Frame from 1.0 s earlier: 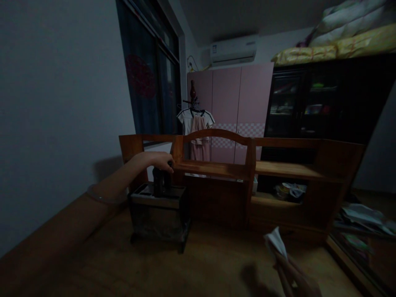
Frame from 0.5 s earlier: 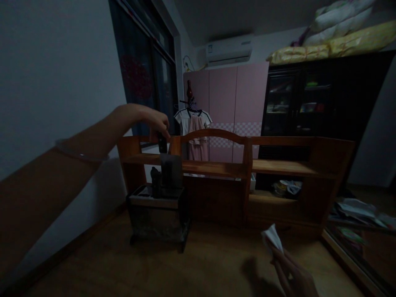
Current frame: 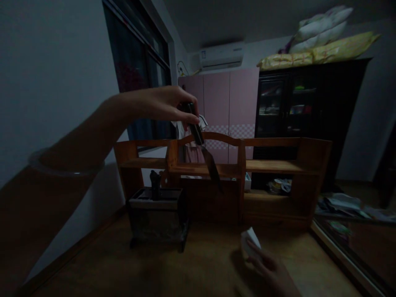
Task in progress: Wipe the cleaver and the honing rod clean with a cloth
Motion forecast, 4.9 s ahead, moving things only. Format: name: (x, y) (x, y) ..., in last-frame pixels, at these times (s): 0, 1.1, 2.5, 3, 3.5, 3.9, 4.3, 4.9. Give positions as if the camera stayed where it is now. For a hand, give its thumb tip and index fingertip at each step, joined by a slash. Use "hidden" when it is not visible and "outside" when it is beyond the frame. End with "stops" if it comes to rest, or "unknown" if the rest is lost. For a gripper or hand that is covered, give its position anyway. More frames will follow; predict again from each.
steel cleaver with black handle: (207, 157) (251, 233) (237, 280) (236, 286) (237, 293) outside outside outside
small white cloth: (250, 243) hidden hidden (263, 249) (255, 237) (266, 236) (259, 243) (247, 257)
left hand: (195, 112)/(192, 120) (227, 265)/(227, 234) (236, 272)/(237, 270) (237, 275)/(240, 273) (238, 278)/(242, 275) (240, 277)/(243, 279) (240, 279)/(242, 279) (242, 283)/(243, 283)
right hand: (253, 258)/(247, 242) (259, 235)/(253, 232) unknown

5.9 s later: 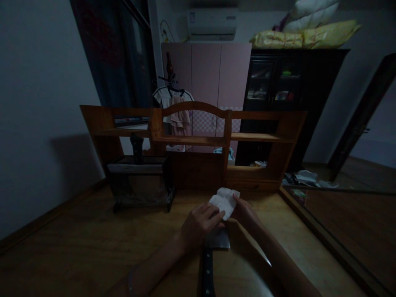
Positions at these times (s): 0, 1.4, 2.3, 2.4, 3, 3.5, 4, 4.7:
small white cloth: (223, 203) (220, 199) (212, 202) (212, 201) (214, 204) (217, 201) (217, 201) (220, 212)
left hand: (222, 223)/(225, 214) (214, 208)/(216, 210) (215, 209)/(216, 209) (215, 209)/(217, 209) (215, 210)/(216, 209) (216, 210)/(216, 204) (215, 212)/(218, 210) (212, 205)/(213, 200)

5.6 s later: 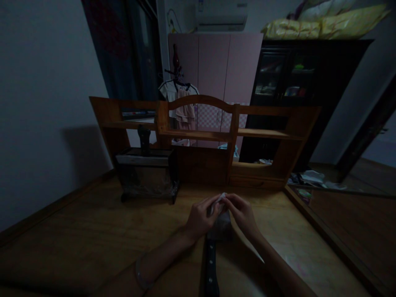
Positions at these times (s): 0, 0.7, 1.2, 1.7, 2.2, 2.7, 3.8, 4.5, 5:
small white cloth: (221, 200) (221, 204) (221, 204) (213, 203) (221, 197) (225, 200) (219, 206) stops
left hand: (220, 206)/(224, 196) (219, 202)/(221, 197) (217, 200)/(218, 200) (206, 191)/(206, 192) (199, 188)/(200, 188) (210, 193)/(209, 187) (218, 199)/(220, 197) (214, 193)/(211, 185) (213, 193)/(214, 194)
right hand: (225, 201)/(221, 199) (225, 202)/(220, 200) (223, 205)/(219, 206) (224, 200)/(219, 202) (236, 194)/(236, 196) (239, 193)/(240, 196) (239, 189)/(227, 197) (230, 199)/(227, 191) (232, 198)/(230, 195)

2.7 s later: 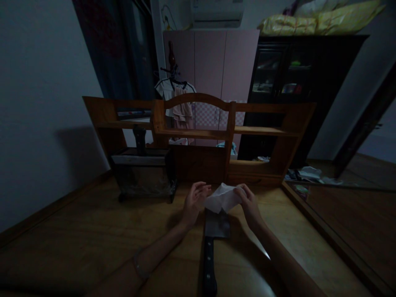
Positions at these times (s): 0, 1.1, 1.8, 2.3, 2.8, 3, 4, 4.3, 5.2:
small white cloth: (222, 198) (216, 203) (215, 203) (217, 202) (215, 209) (217, 211) (222, 217) (223, 217) (218, 210)
left hand: (206, 191)/(206, 185) (215, 197)/(217, 195) (211, 191)/(208, 183) (210, 191)/(211, 192) (211, 189)/(211, 196) (213, 194)/(216, 196) (222, 234)/(226, 230) (221, 235)/(224, 229) (218, 224)/(218, 223)
right hand: (236, 190)/(237, 193) (235, 186)/(224, 195) (227, 196)/(224, 188) (229, 195)/(227, 192) (223, 201)/(222, 201) (224, 199)/(225, 204) (225, 207)/(228, 205) (225, 207)/(227, 206) (224, 210)/(223, 207)

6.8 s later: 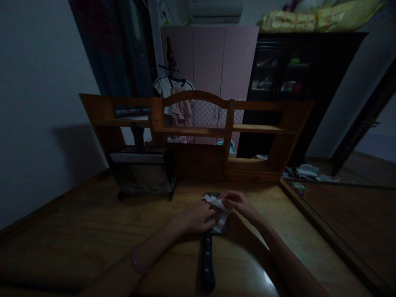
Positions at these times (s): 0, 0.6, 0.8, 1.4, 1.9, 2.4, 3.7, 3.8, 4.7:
small white cloth: (219, 212) (218, 218) (221, 216) (223, 215) (224, 198) (221, 190) (211, 193) (212, 191) (214, 198)
left hand: (217, 223)/(220, 216) (217, 218)/(220, 206) (216, 219)/(221, 215) (220, 224)/(225, 223) (220, 218)/(228, 209) (217, 198)/(221, 198) (211, 198)/(215, 197) (210, 197)/(215, 197) (216, 205)/(220, 197)
right hand: (225, 201)/(223, 202) (226, 208)/(221, 207) (228, 196)/(228, 198) (226, 203)/(227, 206) (232, 190)/(231, 194) (236, 185)/(232, 189) (216, 208)/(210, 196) (215, 209)/(208, 198) (221, 199)/(217, 193)

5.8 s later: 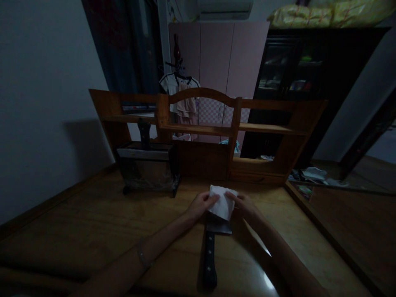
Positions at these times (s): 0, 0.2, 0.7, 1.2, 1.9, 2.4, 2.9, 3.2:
small white cloth: (222, 202) (222, 203) (221, 202) (225, 206) (224, 193) (225, 192) (222, 196) (219, 199)
left hand: (220, 196)/(221, 197) (219, 194)/(219, 199) (213, 189)/(215, 195) (214, 191)/(215, 199) (222, 200)/(218, 198) (217, 193)/(218, 190) (212, 189)/(212, 196) (214, 192)/(212, 195)
right hand: (229, 192)/(226, 197) (227, 192)/(227, 199) (236, 189)/(237, 204) (236, 187)/(234, 202) (232, 190)/(229, 190) (235, 188)/(232, 193) (235, 190)/(229, 192) (230, 192)/(224, 195)

